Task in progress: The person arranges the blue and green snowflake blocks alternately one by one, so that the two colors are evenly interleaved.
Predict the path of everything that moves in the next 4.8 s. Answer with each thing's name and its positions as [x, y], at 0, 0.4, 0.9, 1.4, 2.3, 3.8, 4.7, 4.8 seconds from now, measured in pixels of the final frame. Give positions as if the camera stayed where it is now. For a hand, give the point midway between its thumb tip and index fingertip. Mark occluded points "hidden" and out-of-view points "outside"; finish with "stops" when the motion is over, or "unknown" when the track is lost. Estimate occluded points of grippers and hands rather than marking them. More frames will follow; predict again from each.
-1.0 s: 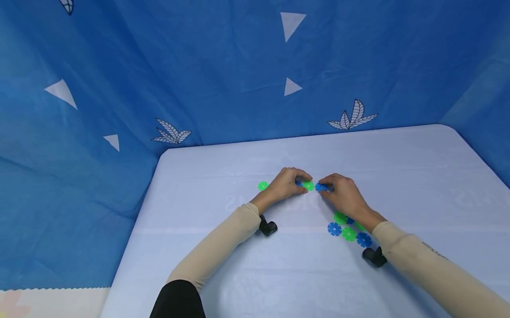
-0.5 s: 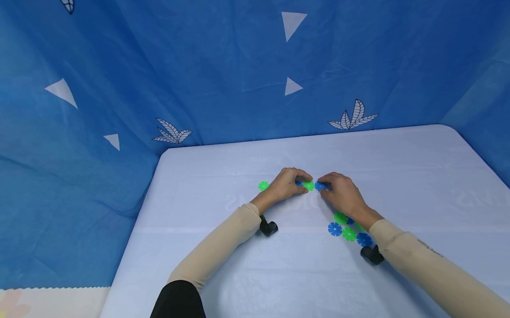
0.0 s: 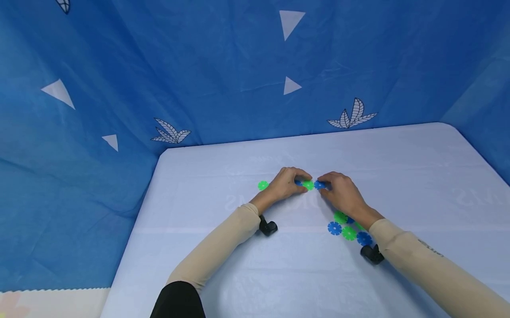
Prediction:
green snowflake block: [340, 217] [340, 217] [340, 217] [340, 217] [341, 216] [339, 213] [334, 187] [333, 185]
left hand: [311, 185] [311, 185] [311, 185] [311, 185] [324, 184] stops

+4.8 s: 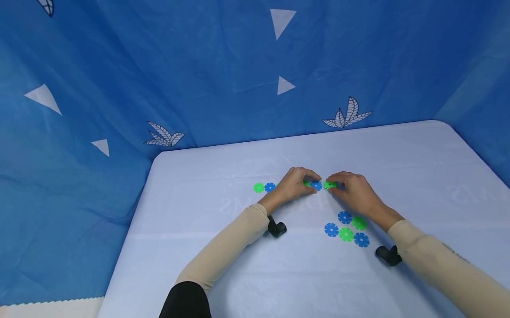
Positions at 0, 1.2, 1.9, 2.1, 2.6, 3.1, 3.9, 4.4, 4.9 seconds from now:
blue snowflake block: [331, 230] [331, 230] [331, 230] [331, 230] [332, 230] [333, 233] [331, 231] [343, 204] [343, 187]
left hand: [320, 186] [320, 186] [320, 187] [322, 186] [330, 186] stops
right hand: [331, 187] [327, 187] [334, 203] [331, 219] [330, 235] [330, 237] [330, 235] [341, 207] [343, 190]

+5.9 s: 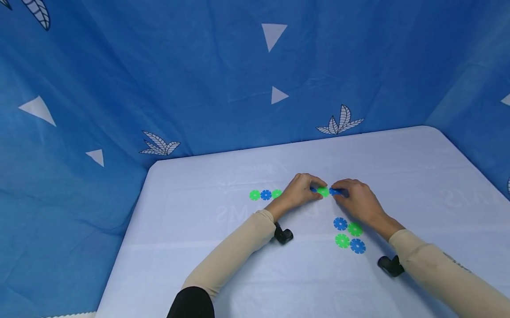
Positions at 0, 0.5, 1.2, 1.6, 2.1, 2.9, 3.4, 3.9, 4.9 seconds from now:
green snowflake block: [355, 230] [355, 230] [355, 230] [355, 230] [355, 230] [357, 230] [359, 232] [357, 221] [350, 192]
left hand: [327, 193] [326, 193] [327, 192] [327, 192] [328, 193] [339, 192] [339, 192] unknown
right hand: [335, 193] [336, 192] [343, 200] [348, 217] [356, 230] [357, 235] [358, 236] [358, 224] [351, 194]

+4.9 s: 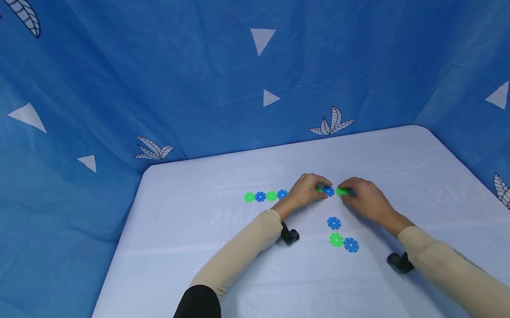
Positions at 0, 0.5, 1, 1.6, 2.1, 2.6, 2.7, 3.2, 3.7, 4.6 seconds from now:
blue snowflake block: [351, 245] [351, 245] [351, 245] [351, 245] [351, 245] [351, 245] [351, 245] [353, 247] [353, 248] [356, 228]
left hand: [332, 192] [332, 192] [332, 191] [332, 191] [332, 192] [337, 189] [339, 189] [344, 191] stops
right hand: [343, 193] [342, 191] [341, 191] [342, 191] [351, 212] [352, 245] [352, 249] [353, 252] [353, 253] [357, 231]

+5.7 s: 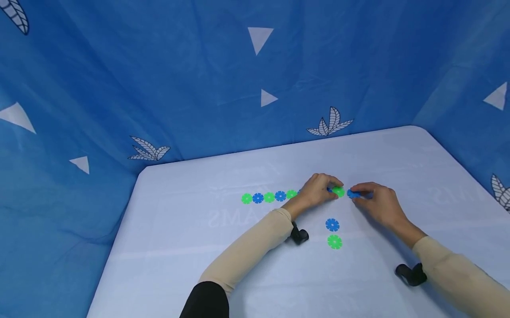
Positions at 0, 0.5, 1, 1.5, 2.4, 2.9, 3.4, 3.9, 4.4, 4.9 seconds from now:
green snowflake block: [335, 242] [335, 242] [335, 242] [335, 242] [335, 242] [335, 242] [336, 244] [340, 247] [363, 221] [366, 199]
left hand: [342, 192] [342, 192] [343, 192] [343, 192] [343, 192] [342, 192] [343, 192] [351, 191] stops
right hand: [355, 196] [352, 192] [352, 193] [355, 200] [339, 244] [335, 245] [336, 248] [340, 250] [364, 225] [368, 202]

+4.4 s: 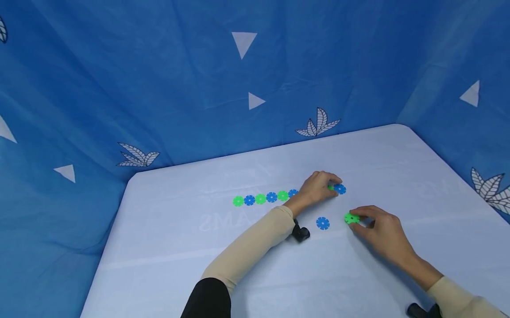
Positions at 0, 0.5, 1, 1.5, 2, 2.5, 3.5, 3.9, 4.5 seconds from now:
green snowflake block: [352, 218] [354, 197] [353, 187] stops
blue snowflake block: [323, 223] [323, 223] [323, 223] [323, 223] [323, 223] [323, 223] [323, 225] [325, 226] [346, 215]
right hand: [353, 222] [356, 199] [355, 189] [354, 188] [355, 190] [341, 217] [324, 227] [326, 228] [348, 218]

